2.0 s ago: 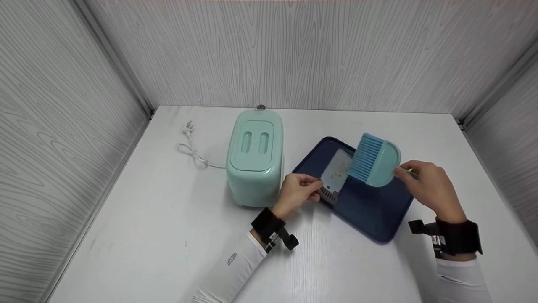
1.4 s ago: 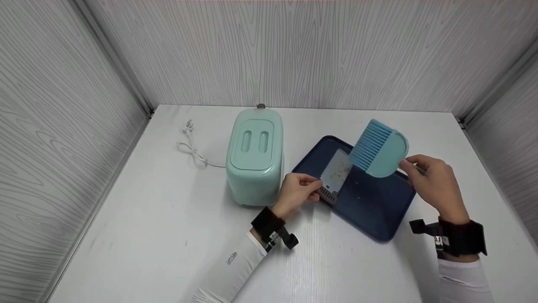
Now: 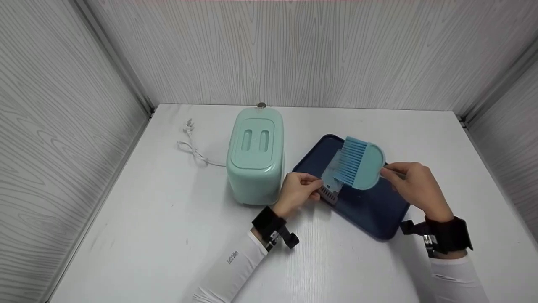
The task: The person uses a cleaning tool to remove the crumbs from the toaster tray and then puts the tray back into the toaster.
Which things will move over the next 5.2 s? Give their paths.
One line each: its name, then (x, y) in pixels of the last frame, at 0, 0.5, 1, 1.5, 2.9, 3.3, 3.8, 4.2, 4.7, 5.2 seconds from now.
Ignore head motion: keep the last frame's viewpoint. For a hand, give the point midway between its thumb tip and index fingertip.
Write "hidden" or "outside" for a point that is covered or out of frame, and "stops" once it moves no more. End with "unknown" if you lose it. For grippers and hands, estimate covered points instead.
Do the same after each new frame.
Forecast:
teal hand brush with blue bristles: (362, 164) (368, 162) (374, 160) (379, 157) (356, 167) (354, 173) (360, 173) (363, 169) (368, 165) (373, 160)
right hand: (376, 168) (382, 165) (388, 164) (393, 162) (373, 169) (372, 173) (377, 172) (379, 171) (383, 167) (387, 164)

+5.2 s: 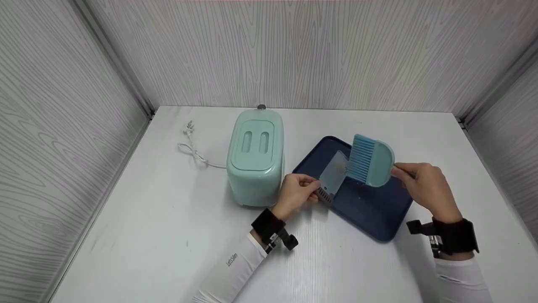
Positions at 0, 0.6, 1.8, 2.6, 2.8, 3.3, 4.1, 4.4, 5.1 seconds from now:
teal hand brush with blue bristles: (372, 162) (378, 157) (356, 159) (367, 157) (370, 157) (373, 158) (376, 156) (366, 159) (355, 171)
right hand: (387, 165) (392, 161) (371, 162) (381, 161) (383, 161) (387, 161) (392, 160) (382, 164) (373, 171)

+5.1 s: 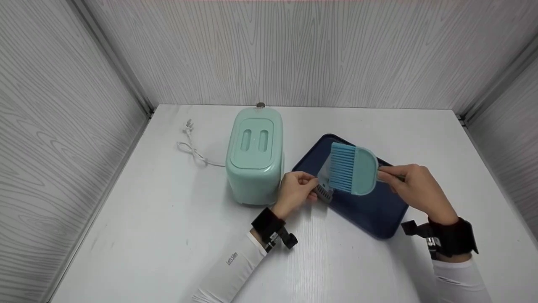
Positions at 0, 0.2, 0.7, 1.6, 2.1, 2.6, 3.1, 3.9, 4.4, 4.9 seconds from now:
teal hand brush with blue bristles: (355, 169) (358, 167) (363, 163) (372, 157) (378, 155) (374, 150) (358, 155) (361, 156) (365, 156) (371, 155)
right hand: (373, 169) (375, 168) (378, 164) (387, 159) (393, 157) (391, 155) (377, 158) (376, 160) (379, 160) (384, 158)

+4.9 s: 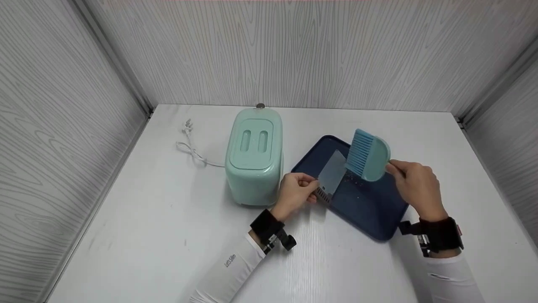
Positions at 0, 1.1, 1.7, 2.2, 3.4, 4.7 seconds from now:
teal hand brush with blue bristles: (370, 157) (379, 157) (366, 171) (357, 178) (363, 168) (372, 161)
right hand: (384, 160) (395, 161) (384, 175) (375, 183) (378, 173) (386, 167)

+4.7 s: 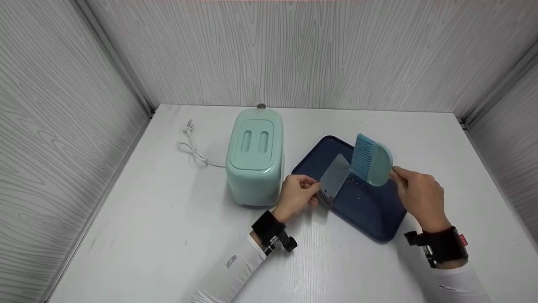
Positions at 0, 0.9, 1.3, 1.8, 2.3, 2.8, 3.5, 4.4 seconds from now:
teal hand brush with blue bristles: (373, 162) (379, 157) (368, 147) (361, 149) (363, 155) (367, 158) (375, 159) (360, 164)
right hand: (387, 168) (394, 165) (383, 154) (375, 154) (376, 159) (379, 162) (389, 163) (377, 166)

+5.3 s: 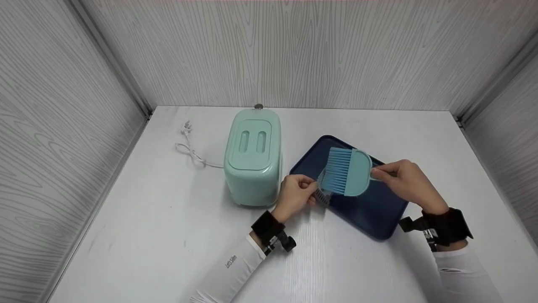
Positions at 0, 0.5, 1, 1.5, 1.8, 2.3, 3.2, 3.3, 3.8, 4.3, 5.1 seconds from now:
teal hand brush with blue bristles: (350, 172) (355, 170) (361, 168) (367, 163) (372, 161) (379, 161) (360, 174) (359, 176) (360, 178) (364, 174) (370, 167)
metal toaster crumb tray: (323, 190) (326, 182) (328, 179) (330, 178) (331, 178) (332, 179) (328, 182) (327, 183) (328, 182) stops
right hand: (367, 168) (371, 166) (376, 166) (382, 163) (387, 162) (395, 162) (379, 176) (377, 178) (375, 181) (380, 178) (384, 171)

